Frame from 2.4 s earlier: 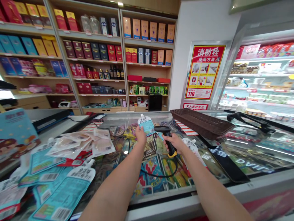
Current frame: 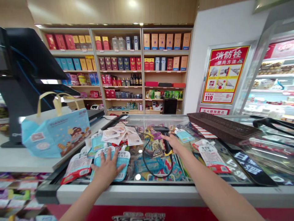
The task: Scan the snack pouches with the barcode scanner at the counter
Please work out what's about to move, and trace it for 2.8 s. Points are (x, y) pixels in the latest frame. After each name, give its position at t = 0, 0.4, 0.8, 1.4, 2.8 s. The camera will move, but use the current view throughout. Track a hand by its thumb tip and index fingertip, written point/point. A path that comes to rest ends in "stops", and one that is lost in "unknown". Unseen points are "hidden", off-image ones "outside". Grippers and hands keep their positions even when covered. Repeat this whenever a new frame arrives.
black and yellow barcode scanner: (164, 136) (176, 129) (187, 128) (185, 133) (135, 149)
turquoise spouted pouch: (102, 161) (108, 162) stops
turquoise spouted pouch: (184, 136) (184, 136) (179, 130) (167, 121) (105, 141)
left hand: (122, 164)/(117, 151) (157, 141)/(157, 139) (177, 133)/(177, 134) (164, 124)/(163, 122) (101, 147)/(100, 141)
right hand: (159, 136)/(163, 139) (171, 129)/(172, 130) (184, 125)/(185, 128) (179, 130)/(181, 132) (126, 150)/(130, 148)

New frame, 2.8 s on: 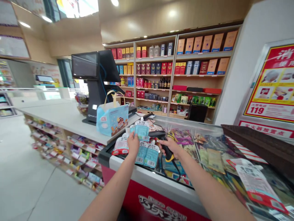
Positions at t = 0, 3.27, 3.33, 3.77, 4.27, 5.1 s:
black and yellow barcode scanner: (164, 144) (218, 144) (217, 143) (188, 134) (168, 134) (218, 133)
turquoise spouted pouch: (141, 131) (140, 143) stops
red and white spouted pouch: (256, 183) hidden hidden (170, 122) (147, 127) (166, 130)
red and white spouted pouch: hidden hidden hidden (259, 189) (259, 189) (243, 176)
right hand: (157, 142)/(160, 142) (210, 141)/(212, 144) (210, 140)/(211, 143) (183, 131)/(185, 135) (163, 130)/(165, 133) (213, 129)/(211, 131)

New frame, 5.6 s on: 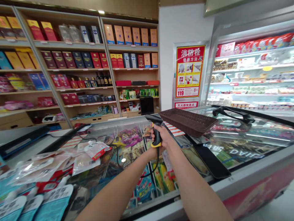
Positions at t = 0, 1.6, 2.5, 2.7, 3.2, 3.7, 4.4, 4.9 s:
black and yellow barcode scanner: (156, 128) (153, 139) (153, 139) (153, 141) (114, 148) (87, 164) (116, 153) (128, 150)
turquoise spouted pouch: (9, 211) (9, 211) (9, 211) (9, 211) (9, 211) (9, 211) (9, 211) outside
red and white spouted pouch: (167, 160) (130, 129) (131, 129) (131, 129) (95, 142) (59, 155) (103, 147) (103, 147)
left hand: (162, 138)/(162, 138) (127, 129)/(129, 127) (127, 129)/(130, 127) (127, 128)/(129, 128) (91, 135)/(93, 136) (59, 151)/(56, 148) (109, 156)/(111, 149) outside
right hand: (152, 124)/(152, 126) (146, 140)/(149, 140) (145, 139)/(150, 141) (145, 140)/(148, 140) (106, 147)/(112, 149) (71, 162)/(82, 162) (108, 149)/(113, 151) (121, 149)/(124, 151)

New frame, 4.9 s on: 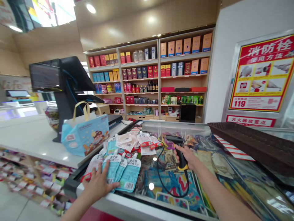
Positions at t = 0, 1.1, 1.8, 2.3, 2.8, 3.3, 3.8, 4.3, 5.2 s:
black and yellow barcode scanner: (179, 149) (180, 149) (179, 148) (179, 149) (182, 146) (187, 143) (243, 110) (191, 138) (172, 152)
turquoise spouted pouch: (120, 169) (122, 157) stops
turquoise spouted pouch: (110, 167) (107, 162) (104, 166) stops
turquoise spouted pouch: (130, 174) (131, 167) (128, 167) stops
red and white spouted pouch: (145, 141) (145, 141) (145, 141) (145, 141) (142, 147) (138, 156) stops
red and white spouted pouch: (153, 141) (153, 141) (153, 141) (153, 141) (150, 155) (148, 165) stops
clear and white snack packet: (148, 150) (148, 150) (148, 150) (151, 151) (154, 152) (157, 152) (158, 173) (154, 134) (156, 130)
left hand: (116, 180)/(107, 161) (125, 171)/(127, 161) (145, 145)/(143, 141) (149, 137)/(151, 135) unknown
right hand: (173, 145)/(175, 149) (174, 145)/(177, 149) (172, 143)/(175, 148) (172, 145)/(176, 149) (177, 141)/(179, 148) (181, 139)/(184, 145) (227, 109)/(236, 111) (187, 134)/(186, 135) (165, 152)/(169, 154)

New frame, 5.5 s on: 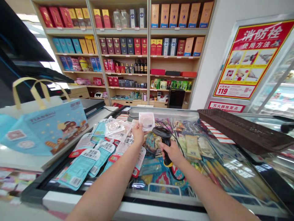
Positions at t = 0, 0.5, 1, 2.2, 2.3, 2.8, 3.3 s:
black and yellow barcode scanner: (165, 144) (165, 143) (183, 135) (218, 142) (205, 137) (162, 136) (165, 139)
clear and white snack packet: (147, 121) (148, 122) (166, 119) (210, 136) stops
clear and white snack packet: hidden hidden hidden (139, 123) (139, 123) (139, 124) (142, 114)
left hand: (142, 124)/(142, 121) (143, 124)/(143, 122) (161, 121)/(161, 118) unknown
right hand: (159, 143)/(161, 143) (159, 143)/(161, 143) (178, 131)/(180, 134) (212, 136)/(214, 142) (199, 132)/(201, 137) (156, 132)/(159, 135) (158, 137)/(161, 138)

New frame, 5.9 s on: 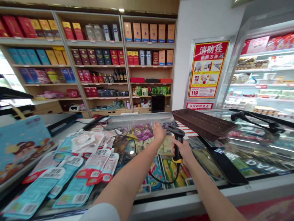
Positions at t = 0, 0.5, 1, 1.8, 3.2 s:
black and yellow barcode scanner: (177, 141) (138, 144) (129, 147) (130, 146) (181, 143)
clear and white snack packet: (84, 141) (83, 140) (83, 138) (113, 131) (173, 139)
left hand: (164, 130)/(159, 122) (107, 132)/(98, 128) (91, 144)/(80, 140) (112, 134)/(112, 132) (173, 133)/(172, 132)
right hand: (170, 138)/(173, 140) (131, 143)/(135, 147) (121, 146)/(127, 147) (123, 146)/(127, 146) (173, 140)/(177, 142)

